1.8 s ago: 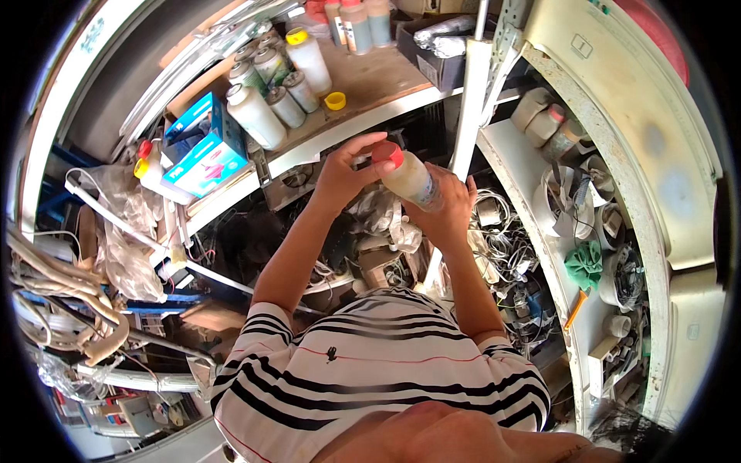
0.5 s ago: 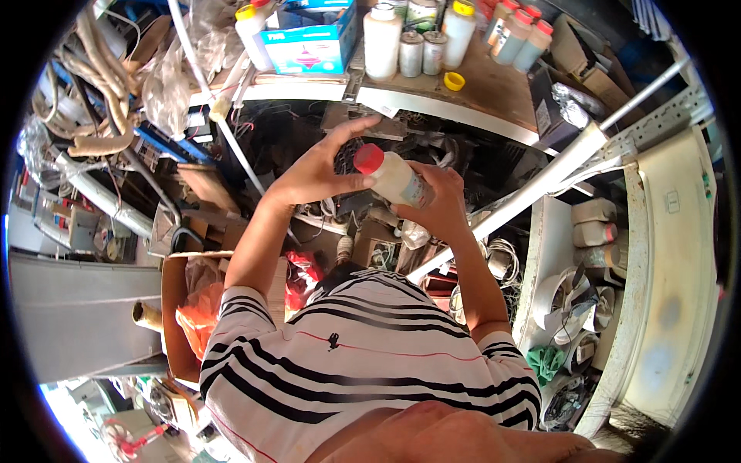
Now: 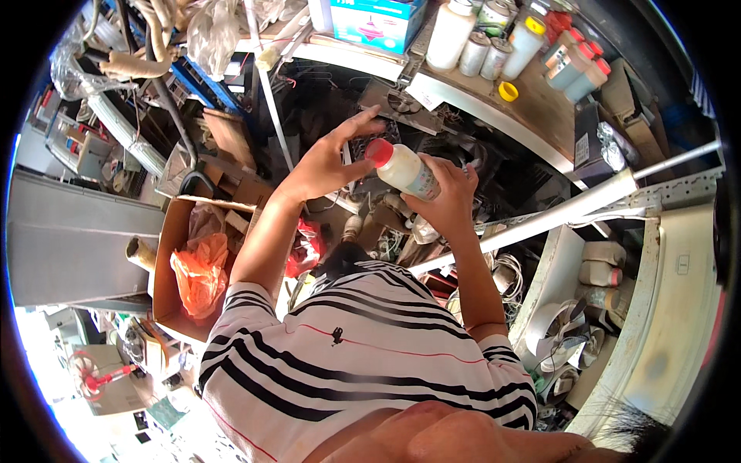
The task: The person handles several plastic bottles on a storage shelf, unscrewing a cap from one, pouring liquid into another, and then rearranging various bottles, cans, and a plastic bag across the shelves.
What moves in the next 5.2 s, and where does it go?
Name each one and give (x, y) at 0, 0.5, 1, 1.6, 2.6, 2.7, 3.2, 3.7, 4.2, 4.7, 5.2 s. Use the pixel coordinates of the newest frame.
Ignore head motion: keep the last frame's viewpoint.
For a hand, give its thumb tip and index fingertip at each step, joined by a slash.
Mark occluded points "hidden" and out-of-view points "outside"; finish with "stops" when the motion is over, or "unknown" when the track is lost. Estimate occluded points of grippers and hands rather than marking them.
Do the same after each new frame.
small plastic bottle with red cap: (404, 169) (254, 203) (188, 232) (210, 211) hidden hidden hidden hidden hidden hidden hidden
large white bottle with orange label: (522, 50) (522, 50) (522, 50) (522, 50) (594, 65) (606, 74) (556, 126) (477, 149) (465, 170) (461, 177) (473, 177)
yellow screw cap: (535, 25) (535, 25) (535, 25) (535, 25) (632, 55) (650, 69) (594, 95) (491, 120) (477, 147) (476, 157) (476, 149)
left hand: (386, 168)/(377, 107) (298, 182)/(278, 148) (273, 218)/(251, 196) (349, 132)/(342, 100) (375, 84)/(378, 58) (403, 76)/(410, 53) (511, 14)/(527, 10) (482, 120)/(514, 114) (459, 149)/(488, 147) (463, 161)/(486, 151) (460, 159)/(489, 143)
right hand: (408, 197)/(422, 157) (340, 207)/(332, 172) (225, 223)/(227, 211) (522, 89)/(538, 82) (583, 70)/(590, 68) (597, 78)/(599, 77) (532, 141)/(560, 122) (451, 172)/(491, 149) (439, 188)/(482, 165) (434, 195)/(473, 175) (451, 193)/(489, 178)

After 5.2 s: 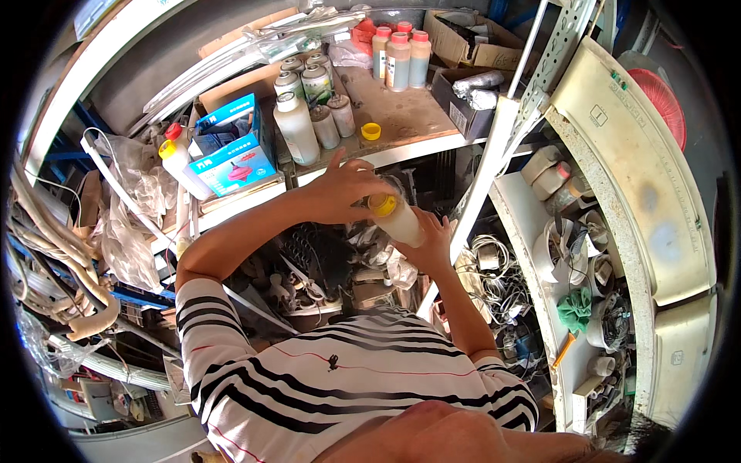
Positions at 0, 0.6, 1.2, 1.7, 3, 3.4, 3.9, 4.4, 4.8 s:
large white bottle with orange label: (398, 221) (392, 224) (390, 228) (394, 231) (391, 231) (394, 231) (413, 234) (446, 239) (457, 233)
yellow screw cap: (382, 204) (373, 209) (370, 214) (373, 215) (372, 215) (375, 217) (371, 191) (405, 133) (399, 126)
left hand: (378, 220)/(387, 188) (365, 218)/(373, 197) (370, 222)/(368, 203) (378, 221)/(377, 195) (364, 225)/(363, 206) (369, 229)/(378, 204) (369, 204)/(367, 181) (406, 143)/(398, 125) (412, 174)/(415, 137)
right hand: (393, 244)/(410, 208) (393, 247)/(407, 212) (391, 252)/(405, 216) (390, 254)/(406, 220) (390, 253)/(403, 219) (392, 252)/(407, 221) (401, 249)/(424, 220) (427, 253)/(456, 234) (438, 250)/(466, 228)

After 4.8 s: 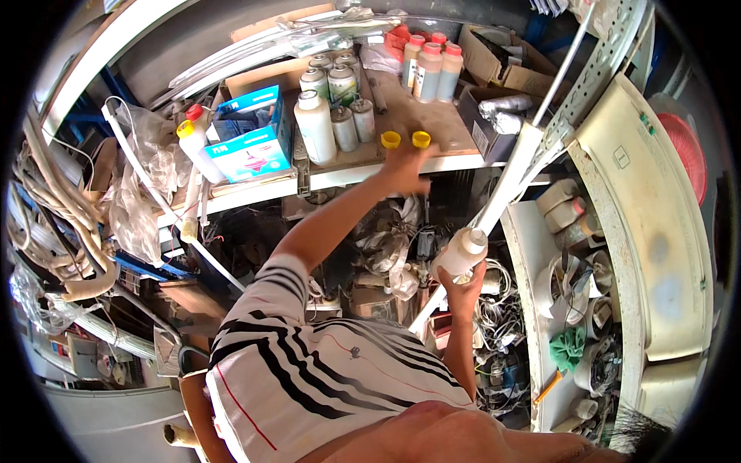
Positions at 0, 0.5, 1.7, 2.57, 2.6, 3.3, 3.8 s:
large white bottle with orange label: (461, 255) (403, 214) (438, 134) (438, 123) (437, 124) (429, 115) (428, 104)
uncapped white bottle with green label: (315, 127) (315, 127) (343, 136) (369, 176) (368, 177) (368, 185) (369, 185)
left hand: (426, 189)/(434, 151) (396, 249)/(391, 213) (358, 162)/(327, 138) (378, 203)/(349, 169) (379, 203)/(349, 169) (380, 211)/(351, 178) (383, 211)/(353, 177)
right hand: (439, 269)/(471, 251) (397, 244)/(414, 208) (437, 159)/(451, 117) (468, 137)/(439, 97) (467, 137)/(438, 98) (466, 121)/(413, 92) (468, 112)/(404, 89)

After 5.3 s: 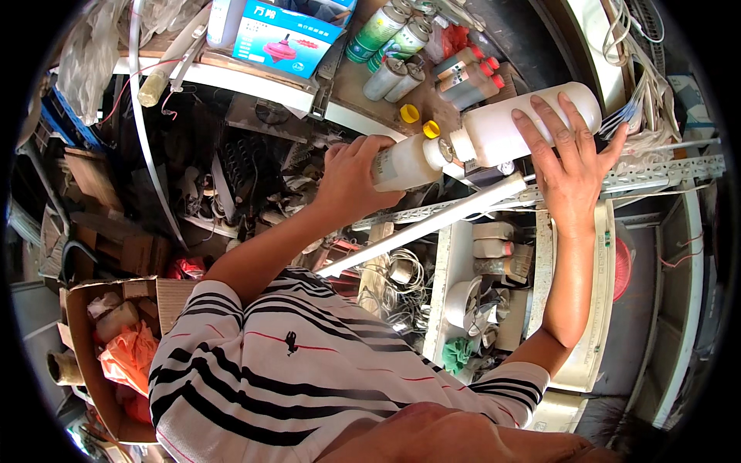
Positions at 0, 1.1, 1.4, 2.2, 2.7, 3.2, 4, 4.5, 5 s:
large white bottle with orange label: (527, 125) (530, 126) (531, 126) (534, 127) (540, 130) (544, 132) (547, 131) stops

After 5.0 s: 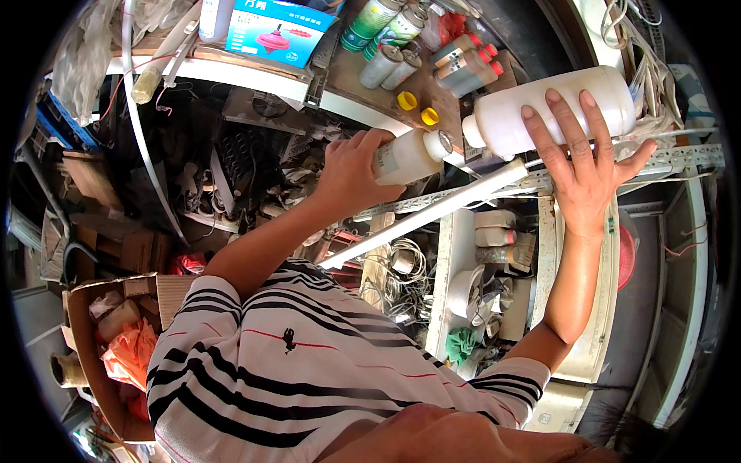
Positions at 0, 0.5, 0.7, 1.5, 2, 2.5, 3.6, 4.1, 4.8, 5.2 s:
large white bottle with orange label: (551, 112) (553, 117) (551, 118) (540, 124) (533, 124) (526, 122) (525, 121) (526, 121) (539, 119) (543, 119)

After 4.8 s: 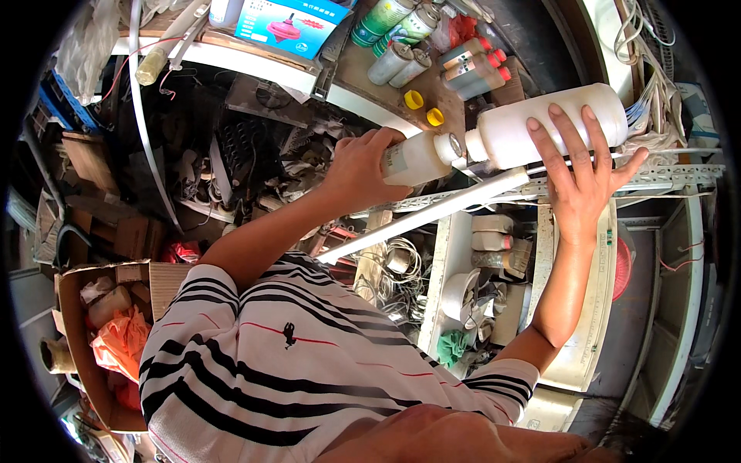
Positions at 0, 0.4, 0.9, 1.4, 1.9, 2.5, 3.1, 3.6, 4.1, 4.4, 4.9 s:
large white bottle with orange label: (548, 127) (552, 128) (552, 126) (547, 125) (539, 127) (530, 131) (528, 134) (519, 137) (505, 149) (481, 158) (460, 169)
uncapped white bottle with green label: (418, 159) (418, 159) (417, 160) (417, 159) (416, 159) (416, 160) (413, 161) (410, 162) (405, 164) (396, 154) (363, 103)
right hand: (551, 146)/(530, 121) (553, 148)/(534, 122) (551, 144)/(532, 120) (549, 142)/(527, 121) (537, 146)/(521, 122) (540, 149)/(521, 119) (540, 153)/(525, 122) (533, 157)/(514, 122) (521, 167)/(504, 130) (493, 181)/(494, 139) (456, 188)/(465, 155)

